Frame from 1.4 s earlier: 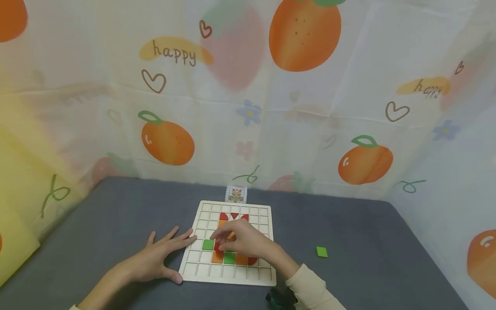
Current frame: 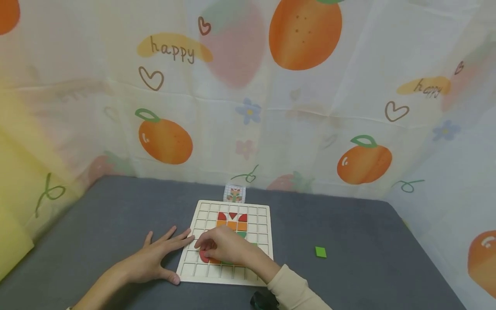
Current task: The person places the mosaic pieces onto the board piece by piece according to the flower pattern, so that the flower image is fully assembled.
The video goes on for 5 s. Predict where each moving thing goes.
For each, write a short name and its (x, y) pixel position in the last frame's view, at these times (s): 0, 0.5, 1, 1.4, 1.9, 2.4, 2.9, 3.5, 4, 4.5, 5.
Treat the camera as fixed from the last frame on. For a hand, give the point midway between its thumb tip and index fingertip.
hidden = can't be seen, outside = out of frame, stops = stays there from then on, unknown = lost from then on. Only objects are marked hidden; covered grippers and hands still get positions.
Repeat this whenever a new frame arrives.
green square mosaic tile: (321, 251) (321, 251) (321, 251) (321, 251) (321, 251) (321, 251) (321, 251) (324, 251) (320, 251) (307, 251) (286, 256)
right hand: (195, 251) (197, 249) (199, 248) (212, 246) (256, 229) (290, 233) (310, 242) (316, 247) (312, 244) (300, 244) (281, 249)

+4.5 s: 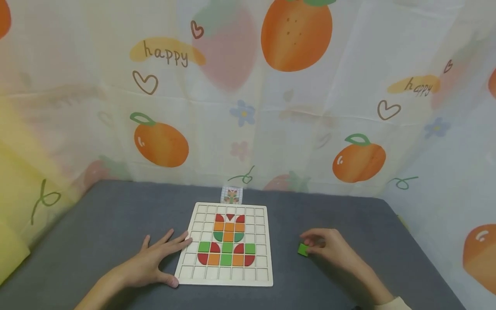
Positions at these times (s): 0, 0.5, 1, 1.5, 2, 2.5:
green square mosaic tile: (304, 250) (283, 256) (263, 258) (244, 264) (226, 270) (224, 273)
right hand: (297, 243) (278, 249) (257, 252) (238, 257) (221, 263) (218, 268)

